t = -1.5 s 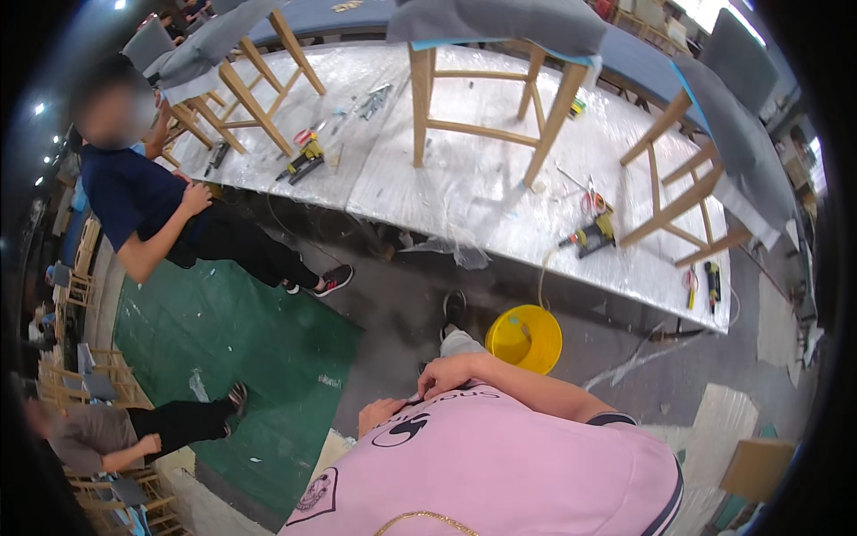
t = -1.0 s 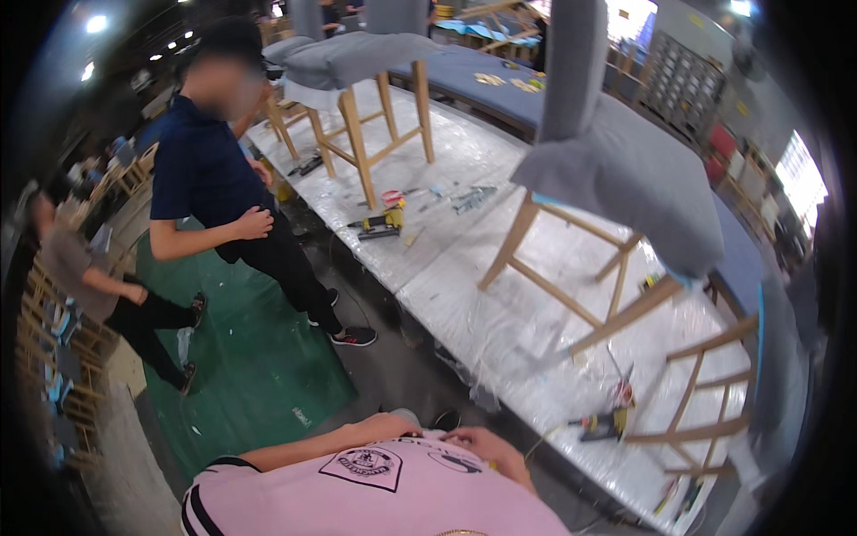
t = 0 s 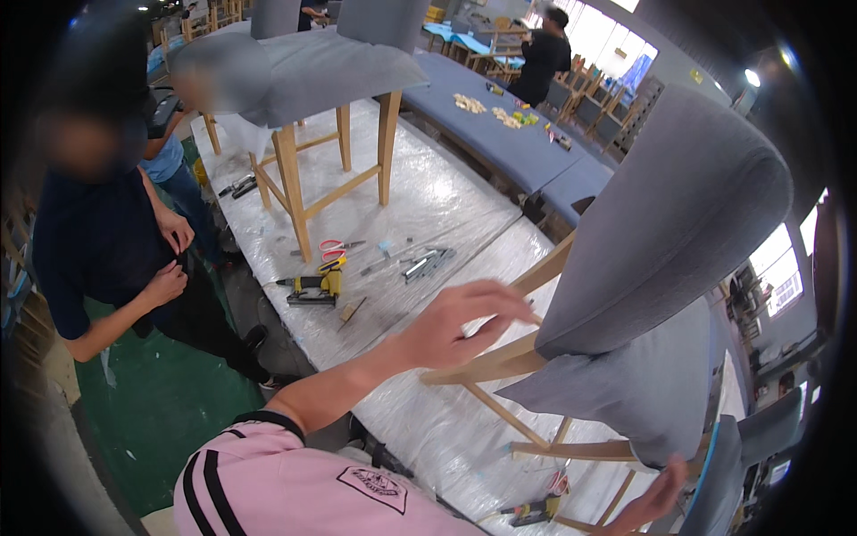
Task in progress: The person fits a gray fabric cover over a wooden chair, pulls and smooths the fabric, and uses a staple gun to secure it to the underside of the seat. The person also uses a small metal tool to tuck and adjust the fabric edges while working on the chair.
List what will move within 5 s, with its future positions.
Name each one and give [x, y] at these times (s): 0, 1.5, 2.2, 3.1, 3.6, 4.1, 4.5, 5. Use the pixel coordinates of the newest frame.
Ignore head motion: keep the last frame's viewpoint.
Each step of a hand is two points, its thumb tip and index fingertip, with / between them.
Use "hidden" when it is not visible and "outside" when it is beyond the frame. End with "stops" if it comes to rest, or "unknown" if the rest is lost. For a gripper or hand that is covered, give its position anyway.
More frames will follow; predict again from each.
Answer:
wooden chair with gray fabric cover: [629, 362] [619, 304] [617, 308] [621, 309] [610, 306] [610, 304] [619, 308] [618, 307]
left hand: [505, 325]/[526, 320] [643, 230]/[594, 132] [600, 278]/[570, 203] [596, 276]/[567, 202] unknown
right hand: [666, 473]/[677, 460] [682, 361]/[689, 350] [680, 369]/[687, 357] unknown

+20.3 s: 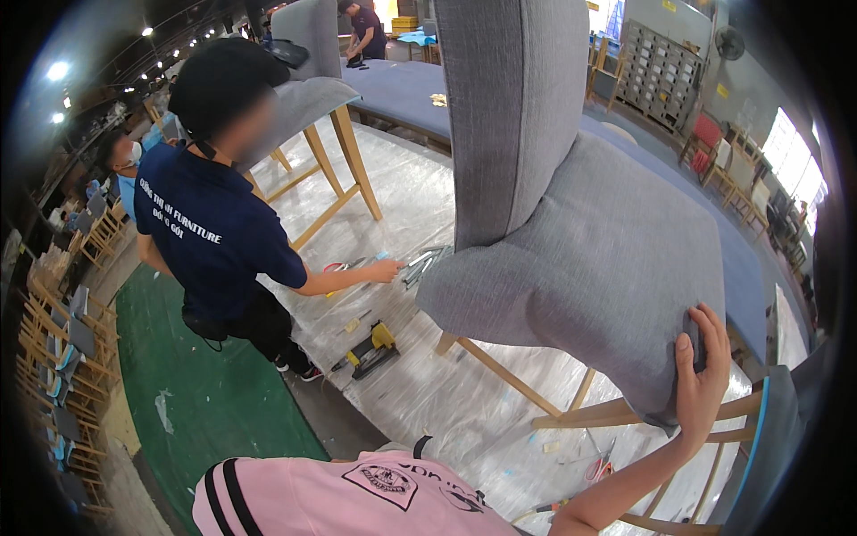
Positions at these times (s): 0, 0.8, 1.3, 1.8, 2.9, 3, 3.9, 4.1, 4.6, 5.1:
wooden chair with gray fabric cover: [589, 261] [589, 261] [588, 261] [586, 262] [620, 285] [635, 286] [604, 313] [606, 314] [603, 327] [592, 337]
left hand: [369, 460]/[365, 455] [367, 462]/[365, 460] [367, 464]/[366, 462] [389, 394]/[391, 391] [477, 269]/[464, 232] [509, 282]/[507, 243] [538, 311]/[534, 277] [522, 306]/[531, 264] [570, 446]/[579, 439] [562, 450]/[549, 442]

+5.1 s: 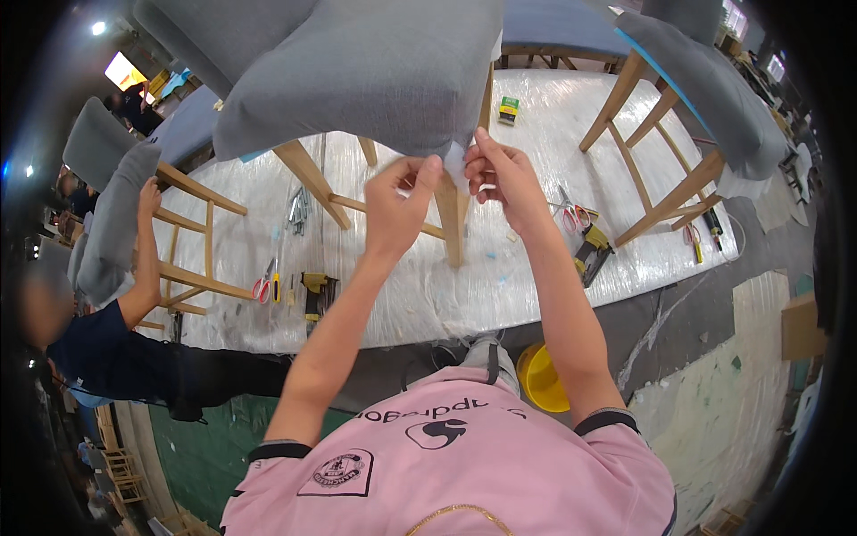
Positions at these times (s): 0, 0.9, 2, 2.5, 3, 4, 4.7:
wooden chair with gray fabric cover: [368, 80] [359, 82] [352, 67] [350, 71] [349, 68] [357, 68] [349, 75]
left hand: [439, 161]/[436, 175] [447, 152]/[452, 177] [500, 147]/[481, 124] [513, 137]/[494, 116] [526, 150]/[501, 123] [447, 140]/[457, 127] [478, 146]/[451, 124]
right hand: [479, 134]/[468, 156] [483, 131]/[482, 157] [515, 134]/[510, 144] [437, 95]/[442, 26] [336, 99]/[346, 35] [343, 115]/[355, 81] [257, 118]/[267, 66]

